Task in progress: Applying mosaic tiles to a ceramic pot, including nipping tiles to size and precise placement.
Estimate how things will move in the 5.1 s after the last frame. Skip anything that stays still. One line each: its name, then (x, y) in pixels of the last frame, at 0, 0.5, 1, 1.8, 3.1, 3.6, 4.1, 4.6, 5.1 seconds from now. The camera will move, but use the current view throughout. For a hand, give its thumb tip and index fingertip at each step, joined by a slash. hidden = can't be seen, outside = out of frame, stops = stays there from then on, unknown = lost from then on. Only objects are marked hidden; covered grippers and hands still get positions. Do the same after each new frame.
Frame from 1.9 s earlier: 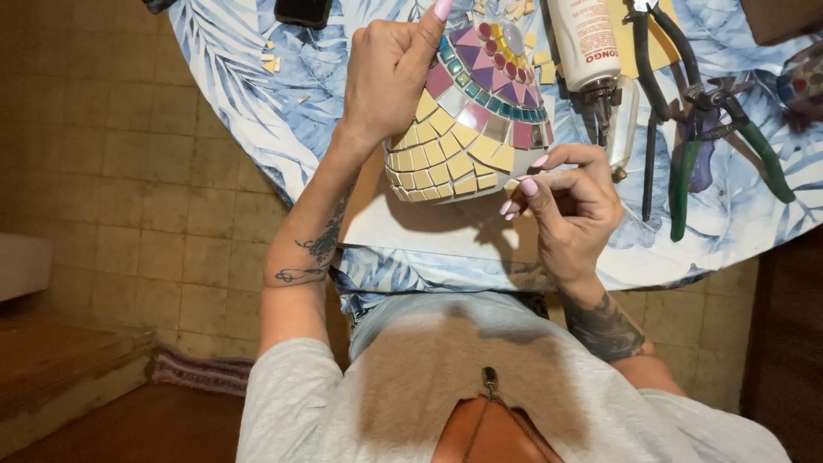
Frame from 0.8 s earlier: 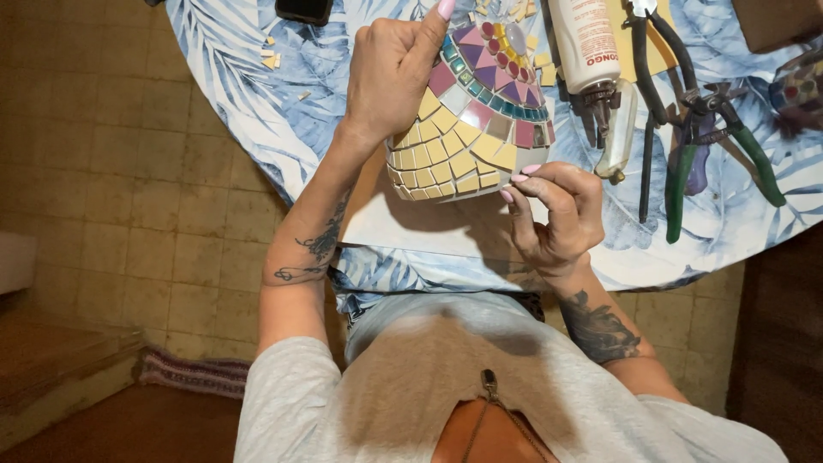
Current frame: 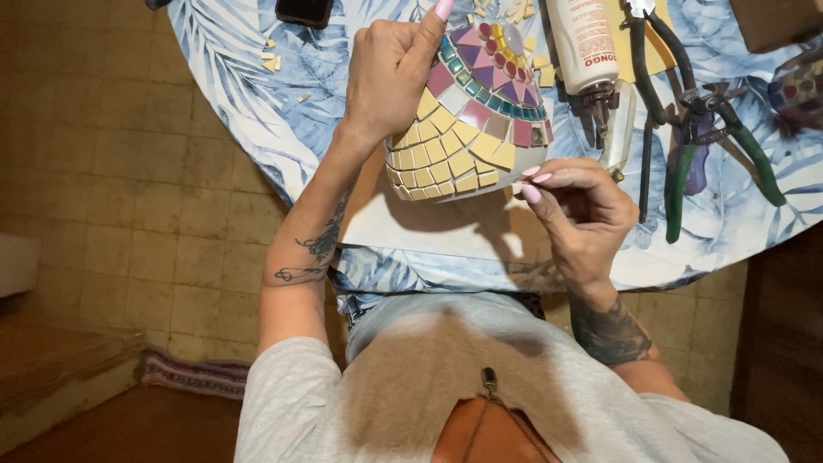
right hand: (521, 187)/(539, 184) (533, 182)/(541, 173) (522, 184)/(531, 174) (528, 178)/(539, 175) (516, 180)/(525, 180) (516, 182)/(528, 181) (509, 185)/(528, 177) (507, 180)/(524, 176) (509, 184)/(528, 168)

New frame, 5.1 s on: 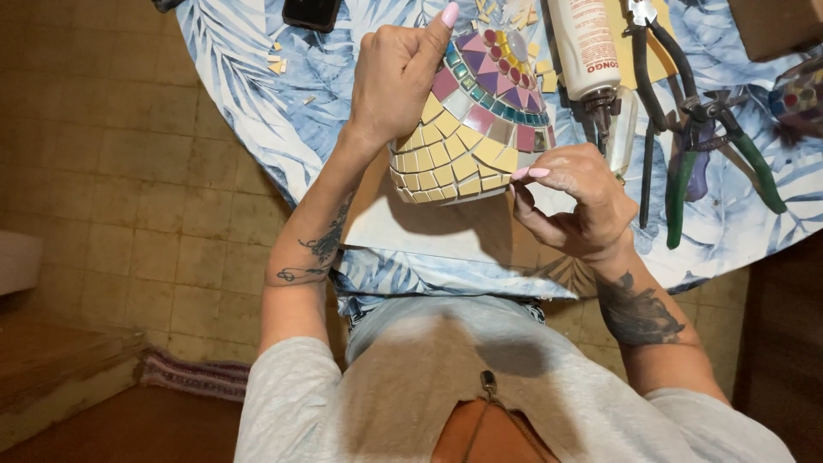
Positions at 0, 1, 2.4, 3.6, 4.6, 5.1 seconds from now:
right hand: (514, 186)/(534, 170) (507, 187)/(538, 172) (505, 187)/(532, 176) (513, 188)/(522, 182) (519, 191)/(531, 186) (508, 188)/(525, 193)

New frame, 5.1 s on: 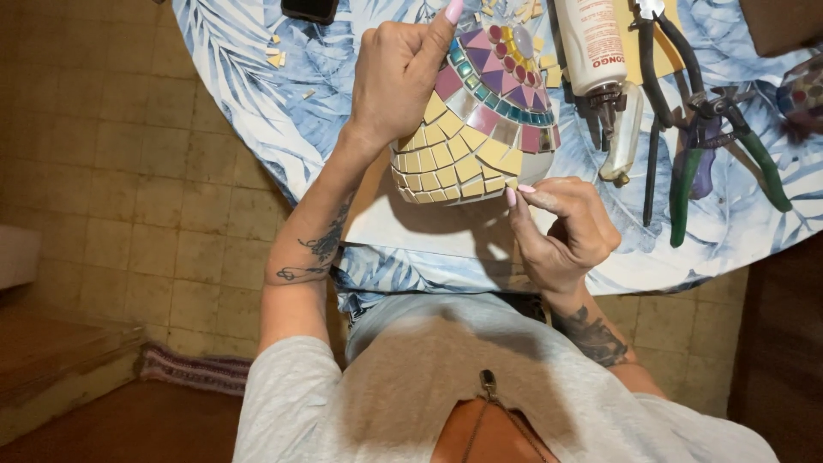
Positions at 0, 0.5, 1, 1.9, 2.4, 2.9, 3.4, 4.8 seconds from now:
small yellow tile piece: (512, 184) (514, 184) (561, 194) (507, 185) (508, 185) (517, 181) hidden (514, 184)
right hand: (511, 187)/(528, 192) (514, 187)/(532, 188) (568, 199)/(566, 187) (495, 185)/(517, 179) (496, 187)/(519, 177) (507, 196)/(534, 174) (490, 218)/(501, 181) (506, 192)/(523, 175)

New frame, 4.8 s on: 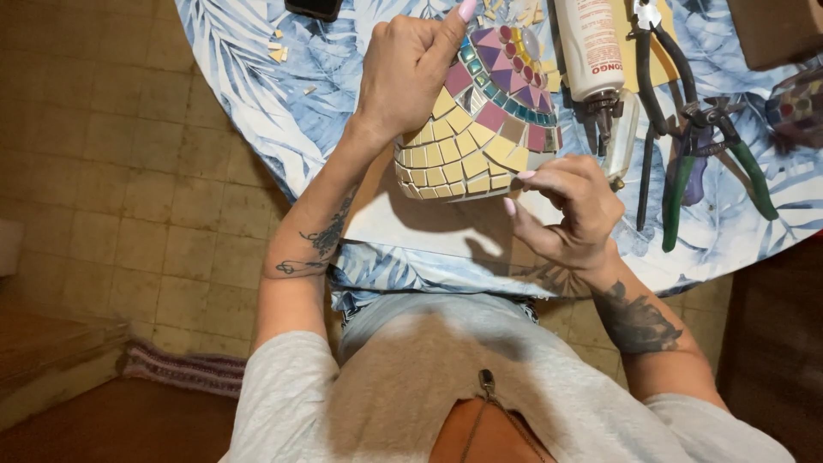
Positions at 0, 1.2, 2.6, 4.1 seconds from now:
right hand: (508, 192)/(526, 175) (502, 185)/(529, 173) (494, 235)/(496, 184) (492, 186)/(511, 173)

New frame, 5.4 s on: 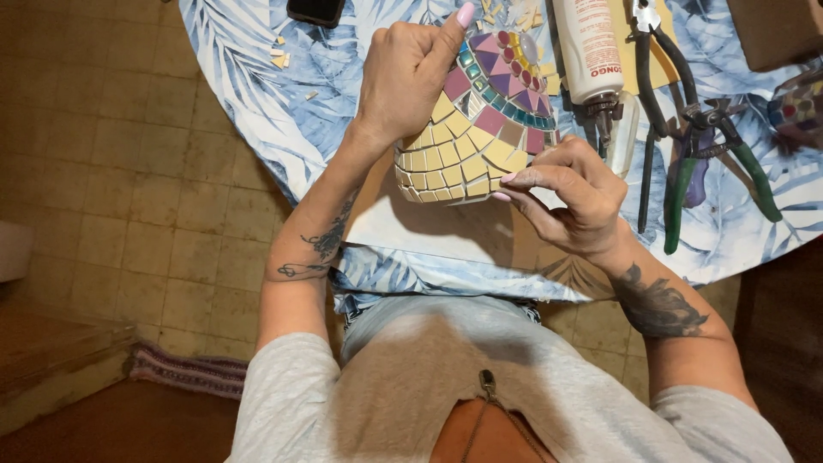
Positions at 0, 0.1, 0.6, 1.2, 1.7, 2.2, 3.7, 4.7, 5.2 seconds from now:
small yellow tile piece: hidden hidden hidden hidden (539, 175) (540, 174) hidden hidden (555, 211)
right hand: (495, 188)/(513, 175) (495, 188)/(513, 175) (498, 188)/(514, 174) (505, 235)/(506, 188) (513, 223)/(501, 184) (519, 210)/(504, 187) (482, 216)/(497, 178) (570, 235)/(561, 213) (546, 219)/(573, 194)

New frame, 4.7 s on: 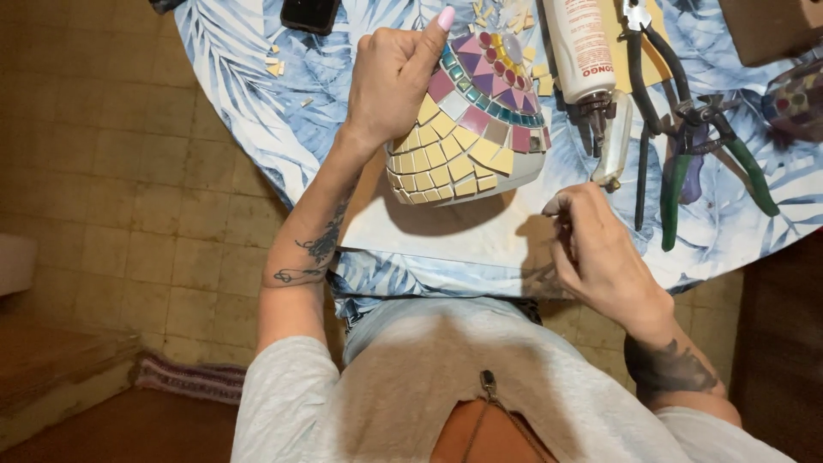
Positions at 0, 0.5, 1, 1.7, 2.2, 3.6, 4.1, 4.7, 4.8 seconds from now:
mosaic-covered ceramic pot: (467, 117) (477, 119) (473, 119) (472, 121) (475, 120) (479, 128) stops
small yellow tile piece: hidden (546, 212) (522, 198) (512, 192) (518, 196) (525, 203) (511, 201) stops
left hand: (448, 19)/(398, 80) (453, 24)/(401, 85) (448, 26)/(400, 87) (451, 27)/(402, 87) (454, 28)/(403, 84) (459, 36)/(408, 95) stops
right hand: (563, 236)/(553, 214) (537, 220)/(563, 195) (513, 198)/(529, 199) (509, 194)/(525, 199) (515, 199)/(531, 202) (525, 212)/(545, 203) (512, 202)/(528, 199) (505, 205)/(527, 200) (504, 204)/(525, 199)

